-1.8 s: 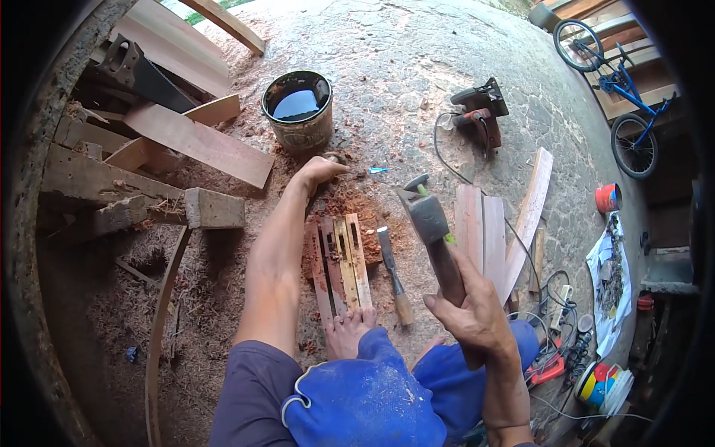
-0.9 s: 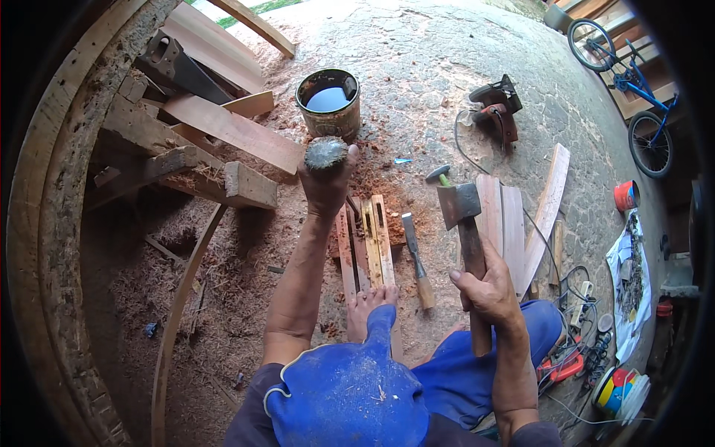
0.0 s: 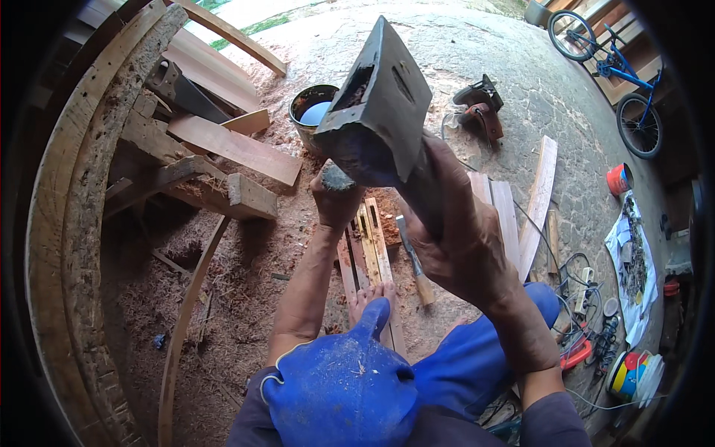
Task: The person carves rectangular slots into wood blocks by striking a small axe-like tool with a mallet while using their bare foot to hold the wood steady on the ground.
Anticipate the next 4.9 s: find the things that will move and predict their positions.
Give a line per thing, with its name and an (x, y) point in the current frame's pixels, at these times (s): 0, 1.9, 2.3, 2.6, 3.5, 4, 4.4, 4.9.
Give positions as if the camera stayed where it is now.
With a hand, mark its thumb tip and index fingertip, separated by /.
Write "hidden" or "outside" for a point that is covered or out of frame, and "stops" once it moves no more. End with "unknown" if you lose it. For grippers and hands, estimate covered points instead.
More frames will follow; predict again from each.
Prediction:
small hatchet with wooden handle: (408, 168) (370, 157) (355, 90) (346, 110) (349, 120) (477, 186) (485, 214) (460, 242)
narrow chisel with mushroomed wooden handle: (337, 181) (333, 165) (338, 148) (335, 166) (348, 179) (376, 160) (308, 169) (446, 114)
left hand: (363, 172)/(356, 167) (362, 160)/(355, 152) (357, 140)/(350, 136) (356, 134)/(354, 133) (358, 146)/(353, 135) (378, 203)/(362, 182) (311, 183)/(299, 169) (442, 148)/(439, 122)
right hand: (421, 217)/(424, 142) (403, 209)/(389, 154) (388, 136)/(368, 97) (390, 141)/(369, 119) (389, 153)/(373, 140) (462, 243)/(465, 205) (450, 249)/(451, 212) (445, 258)/(449, 244)

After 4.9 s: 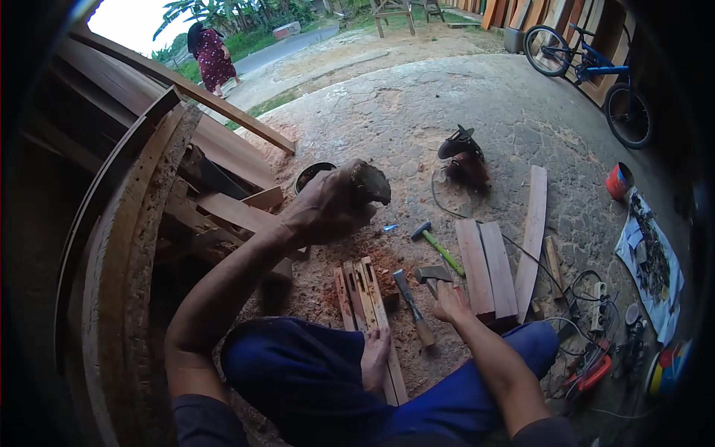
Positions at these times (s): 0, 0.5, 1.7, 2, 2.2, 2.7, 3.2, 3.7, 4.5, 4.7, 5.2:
small hatchet with wooden handle: (438, 284) (449, 292) (395, 275) (395, 275) (395, 275) (395, 275) (395, 275) (422, 281) (446, 288) (447, 292) (453, 297)
narrow chisel with mushroomed wooden handle: (368, 184) (396, 223) (418, 280) (415, 286) (415, 296) stops
wide chisel with smooth wooden handle: (414, 310) (414, 310) (414, 310) (414, 310) (414, 310) (416, 282) (321, 191) (318, 203) (294, 225) (293, 248) (285, 244)
left hand: (376, 209)/(373, 189) (407, 230)/(422, 209) (331, 281)/(328, 280) (321, 292)/(320, 290) (327, 291)/(322, 282) (399, 327)/(399, 314) (409, 340)/(410, 327) (366, 311)/(353, 293) (309, 232)/(304, 230) (302, 234)/(296, 231) (305, 235)/(293, 229)
right hand: (438, 302)/(441, 289) (451, 314)/(452, 295) (427, 297)/(434, 294) (427, 302)/(432, 292) (420, 312)/(421, 300) (414, 298)/(419, 281) (320, 190)/(321, 192) (323, 210)/(322, 206) (432, 300)/(442, 290) (434, 313)/(441, 302) (455, 314)/(462, 300)

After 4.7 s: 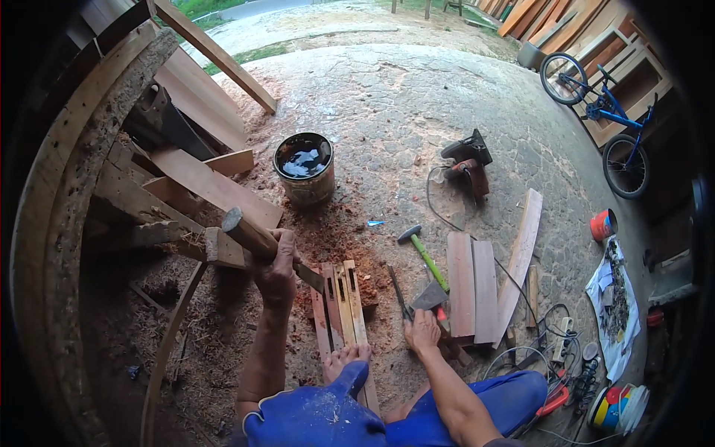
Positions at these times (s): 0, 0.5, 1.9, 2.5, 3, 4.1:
small hatchet with wooden handle: (428, 305) (431, 308) (423, 319) (321, 258) (324, 223) (375, 271)
wide chisel with smooth wooden handle: (274, 250) (266, 246) (295, 249) (309, 247) (320, 246) (306, 255)
left hand: (288, 233)/(280, 227) (295, 240)/(278, 227) (319, 244)/(311, 246) (331, 245)/(322, 233) (341, 244)/(335, 237) (330, 249)/(323, 252)
right hand: (411, 324)/(420, 313) (430, 326)/(439, 313) (410, 330)/(411, 317) (354, 271)/(348, 253) (346, 253)/(324, 215) (381, 294)/(375, 261)

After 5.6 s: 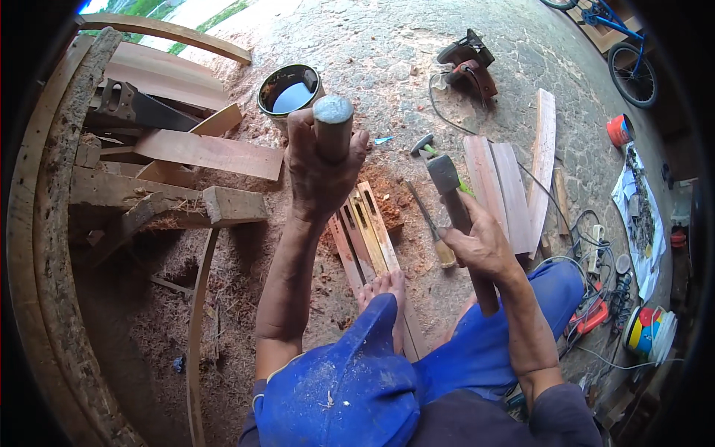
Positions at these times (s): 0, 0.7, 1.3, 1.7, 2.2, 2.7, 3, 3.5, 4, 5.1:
small hatchet with wooden handle: (456, 209) (461, 208) (444, 209) (450, 210) (444, 215) (445, 214) (442, 212) (417, 175) (372, 144) (337, 166)
wide chisel with smooth wooden handle: (333, 134) (342, 153) (356, 162) (349, 159) (341, 166) (352, 159) (354, 159) (349, 166) (351, 163) (330, 189)
left hand: (365, 138)/(329, 117) (365, 153)/(356, 152) (377, 160)/(368, 158) (370, 157)/(362, 154) (367, 158)/(356, 156) (374, 157)/(365, 154) (374, 158)/(365, 155) (371, 164)/(364, 158) (367, 161)/(362, 162) (357, 180)/(348, 164)
right hand: (445, 229)/(448, 195) (446, 230)/(449, 194) (432, 232)/(432, 192) (437, 234)/(440, 187) (432, 237)/(432, 198) (432, 237)/(431, 201) (430, 237)/(427, 201) (421, 208)/(418, 159) (388, 184)/(377, 134) (378, 187)/(378, 165)

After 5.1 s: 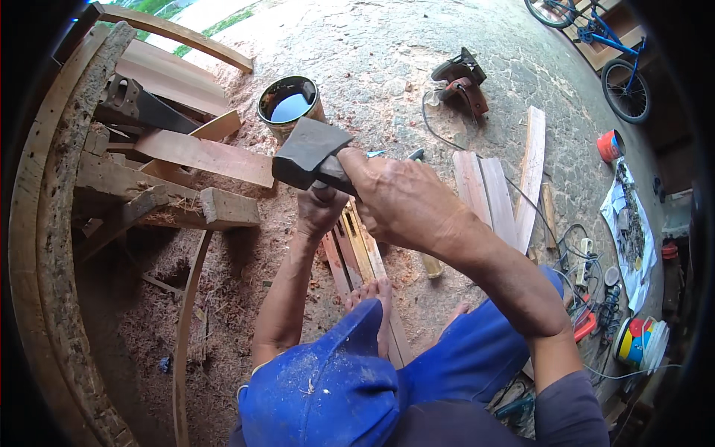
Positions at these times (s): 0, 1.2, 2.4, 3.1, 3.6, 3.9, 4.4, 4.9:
small hatchet with wooden handle: (332, 170) (403, 172) (377, 195) (374, 200) (348, 175) (416, 190) (443, 234) (428, 242)
wide chisel with smooth wooden handle: (324, 193) (338, 177) (319, 161) (351, 220) (305, 190) (274, 170) (293, 229) (282, 269)
left hand: (350, 186)/(342, 171) (358, 181)/(352, 181) (355, 168)/(350, 160) (364, 203)/(361, 192) (356, 181)/(352, 172) (319, 158)/(304, 162) (306, 229)/(289, 220) (361, 245)/(362, 221)
right hand: (369, 190)/(370, 171) (403, 211)/(404, 168) (394, 217)/(388, 190) (400, 215)/(391, 191) (384, 191)/(370, 162) (412, 207)/(413, 183) (438, 249)/(447, 237) (418, 252)/(427, 244)

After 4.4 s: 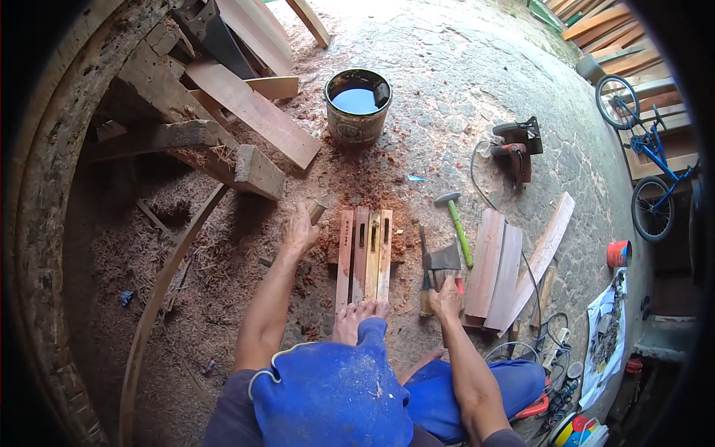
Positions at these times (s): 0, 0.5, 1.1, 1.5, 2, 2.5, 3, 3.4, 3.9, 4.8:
small hatchet with wooden handle: (444, 277) (429, 281) (470, 278) (463, 276) (464, 274) (442, 214) hidden (411, 246) (441, 289) (439, 291)
narrow chisel with mushroomed wooden handle: (426, 279) (426, 279) (358, 173) (347, 194) (341, 197) (377, 208) (378, 221) (359, 222) (353, 176) (346, 187)
wide chisel with smooth wooden handle: (309, 221) (304, 263) stops
left hand: (317, 224)/(304, 209) (373, 264)/(385, 242) (383, 172)/(369, 162) (373, 185)/(364, 180) (368, 187)/(364, 200) (394, 202)/(387, 196) (394, 215)/(384, 218) (388, 220)/(382, 205) (405, 177)/(386, 183) (371, 172)/(365, 185)
right hand: (434, 290)/(446, 281) (417, 286)/(427, 282) (457, 285)/(455, 281) (450, 283)/(448, 278) (451, 281)/(449, 276) (438, 260)/(457, 210) unknown

